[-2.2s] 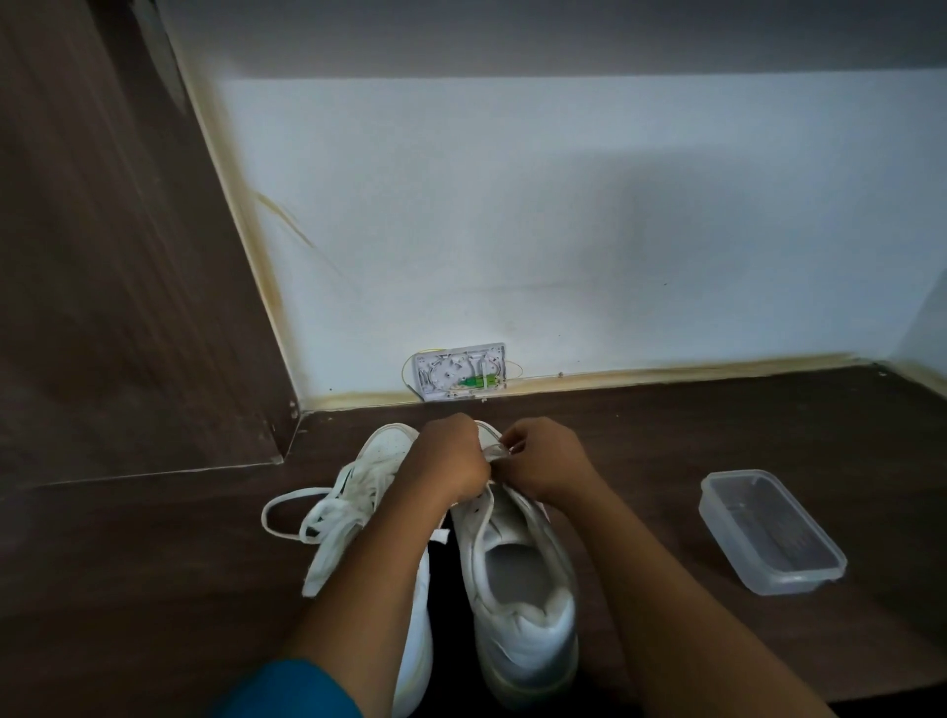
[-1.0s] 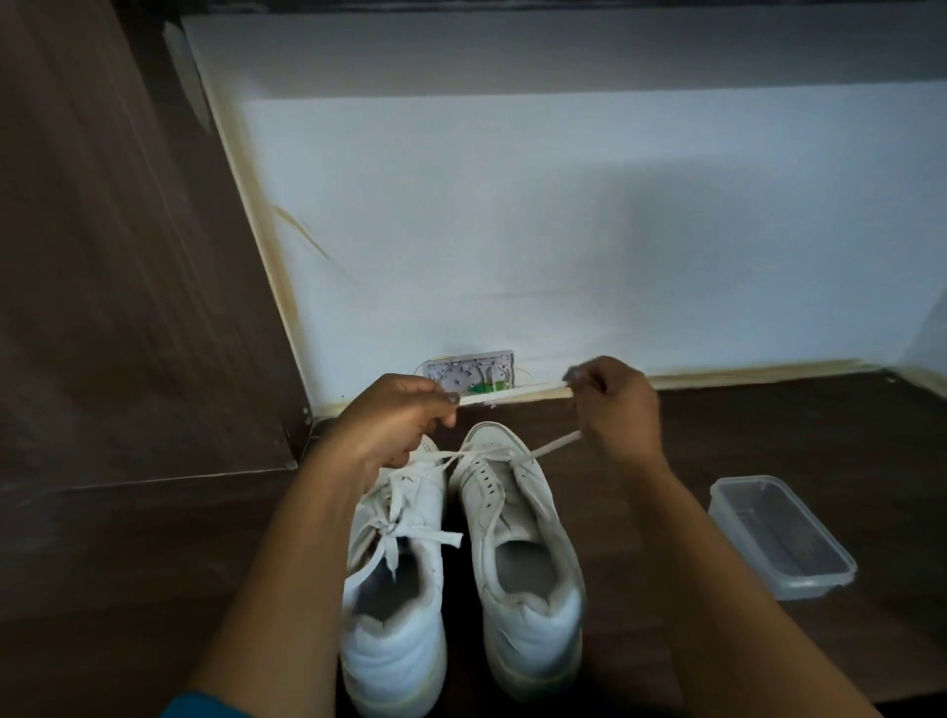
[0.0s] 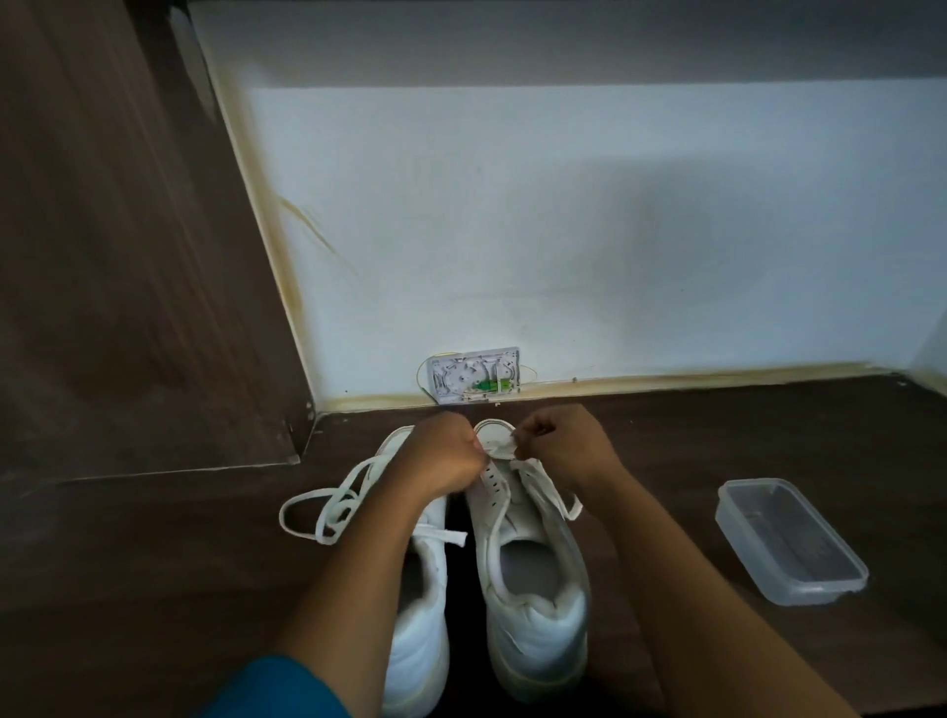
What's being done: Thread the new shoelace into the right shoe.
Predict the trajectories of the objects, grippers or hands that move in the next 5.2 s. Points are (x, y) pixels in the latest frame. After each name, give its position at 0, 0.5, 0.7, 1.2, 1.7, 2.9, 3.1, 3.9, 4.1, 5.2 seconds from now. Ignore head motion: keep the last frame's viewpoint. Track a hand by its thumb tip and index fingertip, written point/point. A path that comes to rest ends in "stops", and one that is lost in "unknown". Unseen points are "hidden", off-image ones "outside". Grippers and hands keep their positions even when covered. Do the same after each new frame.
white flat shoelace: (500, 454) (497, 454) (493, 455) (495, 459) (498, 461) (487, 458) (479, 453) (470, 404) (465, 419) (467, 459)
left hand: (473, 461)/(473, 472) (472, 458)/(473, 469) (467, 461)/(473, 469) (474, 464)/(474, 466) (482, 463)/(473, 466) (479, 466)/(483, 463) (461, 451)/(476, 457) (452, 403)/(470, 391) (462, 424)/(483, 402) (454, 431)/(471, 435)
right hand: (520, 442)/(508, 445) (506, 456)/(502, 467) (509, 455)/(505, 464) (511, 461)/(509, 467) (515, 461)/(513, 465) (508, 464)/(495, 463) (498, 471)/(489, 477) (475, 429)/(471, 422) (476, 429)/(467, 433) (506, 466)/(511, 456)

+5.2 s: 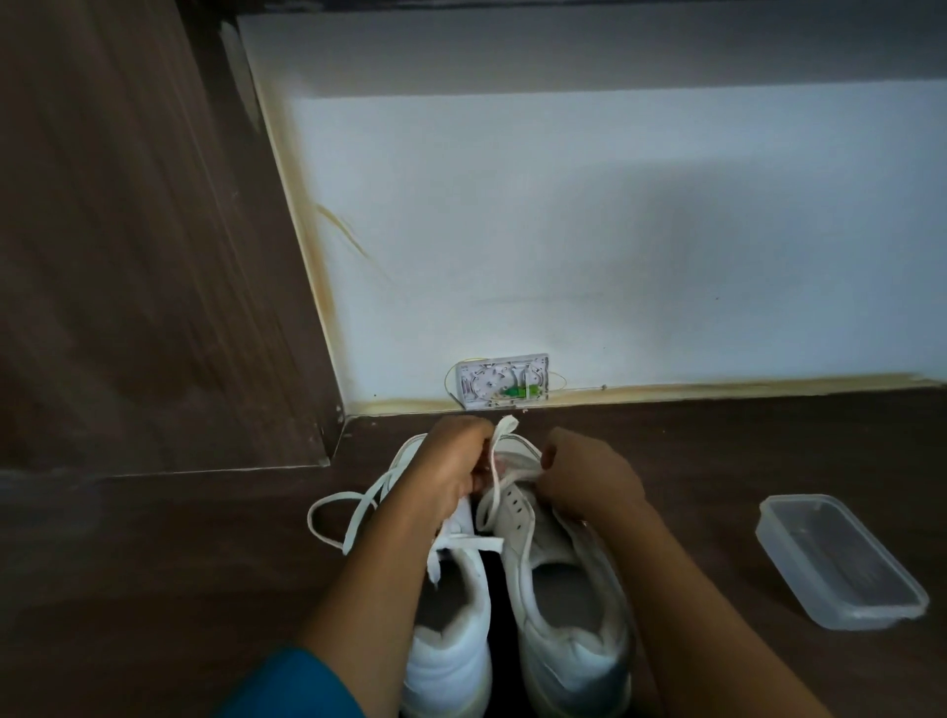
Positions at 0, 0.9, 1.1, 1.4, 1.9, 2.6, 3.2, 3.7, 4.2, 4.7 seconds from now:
white flat shoelace: (499, 466) (498, 487) (516, 467) (520, 467) (492, 471) (478, 436) (511, 299) outside hidden hidden
white sneaker: (556, 577) (545, 570) (547, 571) (547, 570) (541, 565) (545, 567) hidden hidden hidden hidden
left hand: (485, 438)/(503, 443) (490, 457)/(504, 469) (491, 450)/(506, 452) (484, 466)/(487, 476) (475, 436)/(501, 433) (487, 310)/(508, 363) (491, 122)/(546, 53) unknown
right hand: (538, 475)/(543, 464) (553, 464)/(547, 459) (548, 467)/(544, 459) (551, 465)/(543, 461) (549, 461)/(547, 457) (533, 462)/(524, 461) (592, 145)/(562, 138) unknown

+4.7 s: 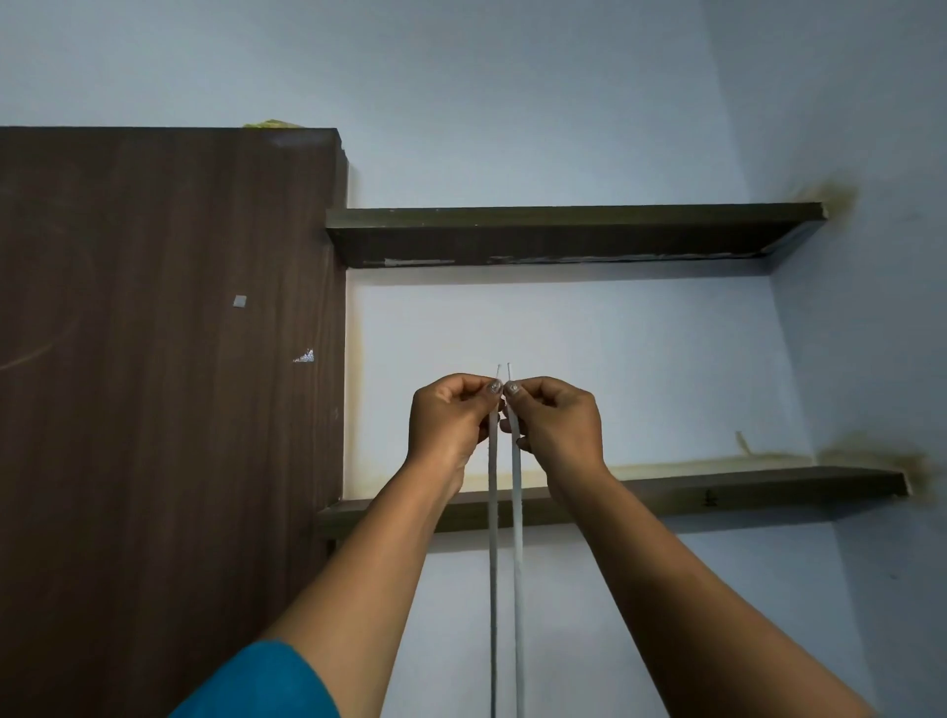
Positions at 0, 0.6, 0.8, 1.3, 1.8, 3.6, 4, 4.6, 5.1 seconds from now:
white flat shoelace: (496, 548) (501, 551) (504, 559) (509, 609) (510, 635) (567, 714) (573, 709) outside outside
left hand: (497, 388)/(502, 390) (501, 390)/(483, 378) (509, 387)/(491, 381) (502, 467)/(527, 490) (511, 625)/(523, 664) outside outside outside outside
right hand: (509, 387)/(500, 397) (504, 388)/(495, 391) (510, 392)/(500, 396) (506, 430)/(500, 445) (539, 477)/(532, 488) (629, 641)/(596, 660) (609, 626)/(595, 657) outside outside

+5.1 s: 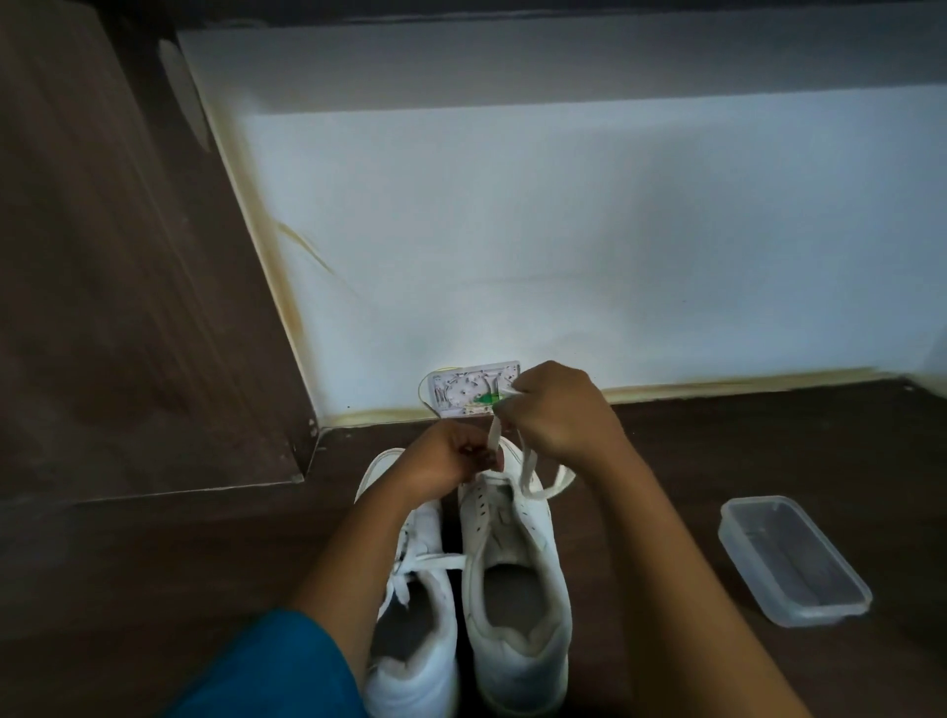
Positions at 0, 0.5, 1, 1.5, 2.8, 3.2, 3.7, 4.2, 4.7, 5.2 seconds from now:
white flat shoelace: (528, 465) (524, 466) (527, 461) (592, 313) hidden hidden hidden hidden hidden (576, 571)
left hand: (492, 460)/(505, 466) (486, 470)/(506, 465) (495, 467)/(501, 470) (536, 236)/(556, 157) unknown
right hand: (511, 408)/(535, 422) (514, 409)/(520, 423) (494, 403)/(545, 417) (510, 78)/(539, 178) unknown

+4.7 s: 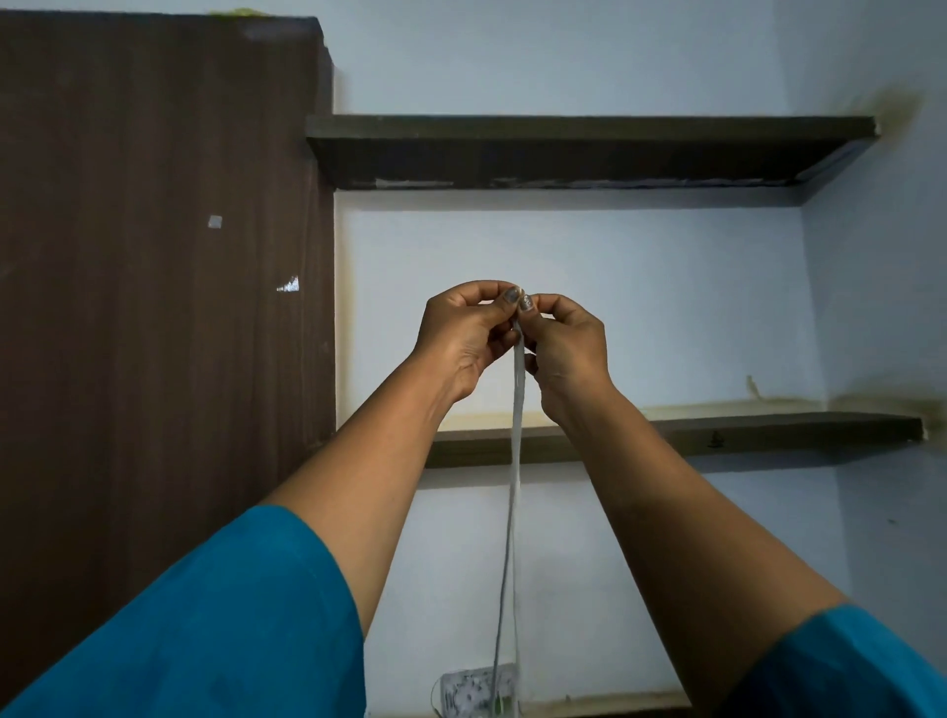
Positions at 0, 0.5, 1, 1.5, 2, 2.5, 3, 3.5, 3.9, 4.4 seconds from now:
white flat shoelace: (515, 503) outside outside outside outside outside outside outside outside outside
left hand: (518, 297)/(518, 294) (484, 591)/(491, 593) outside outside outside outside outside outside outside outside
right hand: (515, 302)/(515, 310) (511, 584)/(511, 603) outside (515, 714)/outside (507, 709)/(495, 712) (517, 711)/(507, 696) outside outside outside outside

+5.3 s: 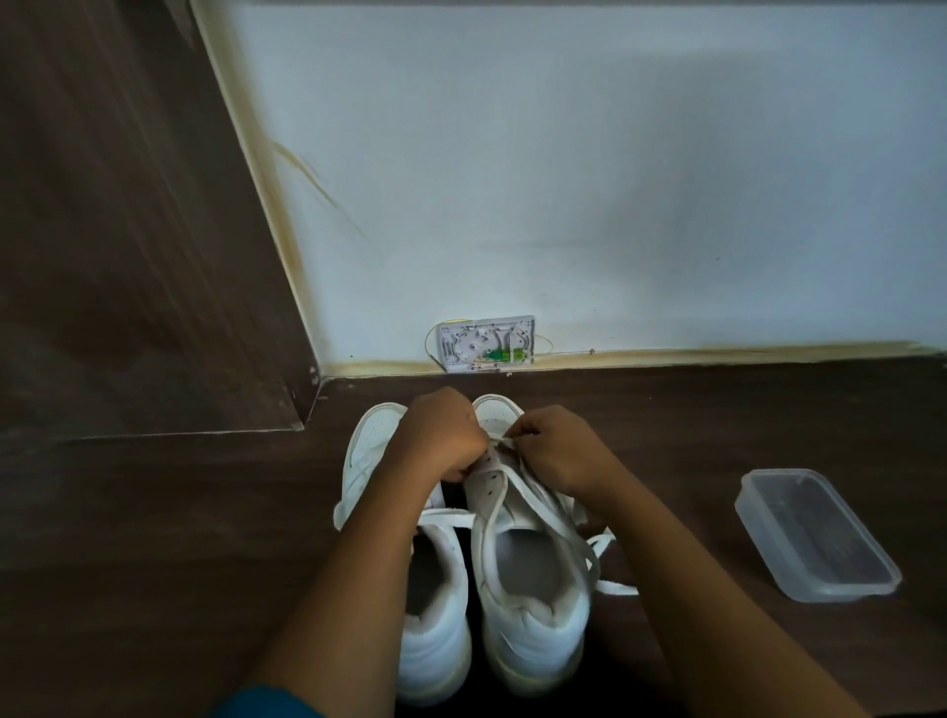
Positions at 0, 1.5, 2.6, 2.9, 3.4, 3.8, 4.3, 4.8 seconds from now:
white flat shoelace: (570, 533) (568, 522) (574, 525) (599, 521) (602, 516) (596, 516) (561, 478) (589, 508)
left hand: (469, 442)/(478, 451) (458, 457)/(475, 434) (498, 452)/(477, 460) (509, 462)/(500, 445) (477, 447)/(481, 441) (511, 402)/(524, 438) (471, 420)/(499, 409) (497, 469)/(495, 445)
right hand: (513, 437)/(503, 450) (464, 435)/(455, 431) (500, 445)/(500, 456) (521, 452)/(526, 460) (527, 394)/(545, 386) (546, 350)/(545, 360) (492, 411)/(493, 420) (520, 453)/(519, 459)

